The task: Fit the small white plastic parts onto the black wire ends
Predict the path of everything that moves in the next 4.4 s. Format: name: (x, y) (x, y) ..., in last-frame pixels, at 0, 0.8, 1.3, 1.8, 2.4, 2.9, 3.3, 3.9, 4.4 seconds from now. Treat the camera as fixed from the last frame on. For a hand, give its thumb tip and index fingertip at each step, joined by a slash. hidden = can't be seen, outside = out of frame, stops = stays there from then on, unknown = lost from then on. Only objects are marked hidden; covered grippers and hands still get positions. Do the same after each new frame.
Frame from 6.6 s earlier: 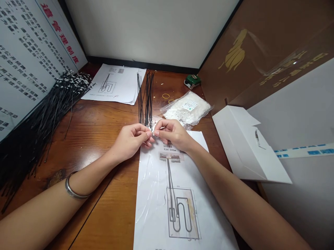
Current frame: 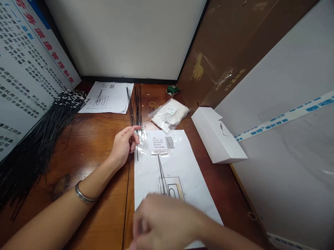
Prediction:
thin black wire: (127, 184) (120, 186) (122, 185) (121, 184) (120, 184) (119, 184) (117, 184) (118, 185) (117, 187)
small white plastic part: hidden (167, 120) (150, 129) (148, 132) (147, 134) (149, 135) (150, 136) (149, 134) (148, 133)
left hand: (136, 128)/(140, 128) (150, 133)/(150, 134) (151, 133)/(149, 135) (150, 132)/(147, 136) (148, 133)/(147, 138) (152, 134)/(146, 137) (152, 135)/(147, 137) (151, 134)/(150, 138) (147, 135)/(151, 140)
right hand: (137, 243)/(143, 246) (170, 120)/(168, 121) (152, 128)/(149, 131) (149, 130)/(148, 133) (148, 133)/(147, 136) (149, 133)/(150, 135) (149, 133)/(151, 136) (151, 130)/(151, 133) (149, 132)/(148, 134)

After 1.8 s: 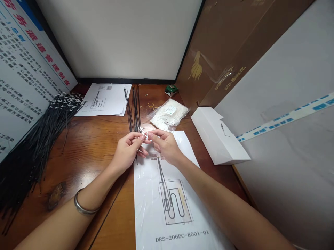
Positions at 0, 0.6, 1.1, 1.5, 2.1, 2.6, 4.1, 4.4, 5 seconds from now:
left hand: (149, 135)/(146, 138) (147, 135)/(146, 141) (151, 137)/(145, 140) (151, 138)/(146, 140) (151, 137)/(149, 141) (146, 138)/(150, 143) (150, 139)/(148, 146) (148, 143)/(149, 148) (149, 141)/(145, 147)

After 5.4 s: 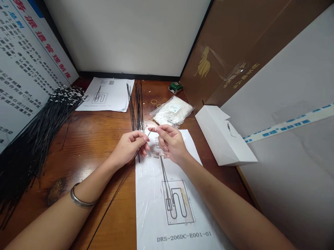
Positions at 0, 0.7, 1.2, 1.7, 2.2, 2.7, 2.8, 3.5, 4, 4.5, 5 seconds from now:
thin black wire: (117, 190) (116, 192) (109, 193) (109, 196) (110, 194) (108, 194) (109, 194) (114, 192) stops
small white plastic part: (152, 129) (149, 132) (151, 137) (152, 140) (147, 143) (143, 164) (146, 149) (149, 131) (150, 132) stops
left hand: (151, 138)/(148, 142) (151, 134)/(150, 141) (151, 136)/(149, 141) (153, 140)/(148, 145) (146, 132)/(143, 136) (145, 134)/(143, 137) (145, 133)/(143, 136) (148, 132)/(147, 138) stops
right hand: (157, 128)/(157, 131) (155, 130)/(154, 133) (151, 134)/(153, 138) (152, 138)/(154, 142) (148, 144)/(149, 146) (147, 163)/(147, 168) (146, 151)/(146, 155) (151, 130)/(151, 131) (150, 134)/(148, 128) (150, 133)/(149, 133) (149, 133)/(148, 134)

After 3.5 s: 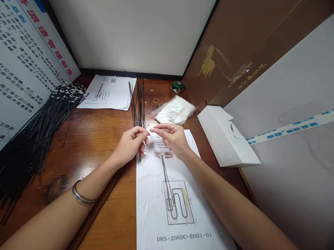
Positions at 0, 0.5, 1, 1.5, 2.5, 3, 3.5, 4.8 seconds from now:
right hand: (153, 129)/(153, 130) (152, 133)/(151, 127) (152, 132)/(151, 132) (151, 132)/(150, 133) stops

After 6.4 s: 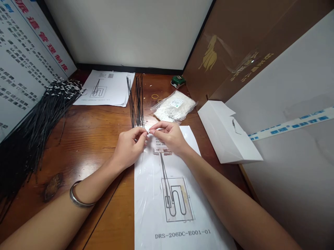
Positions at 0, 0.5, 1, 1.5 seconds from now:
small white plastic part: (149, 132) (149, 134) (150, 130) (154, 125)
right hand: (149, 131)/(151, 132) (148, 134)/(150, 135) (149, 131)/(151, 131) (154, 125)/(155, 125)

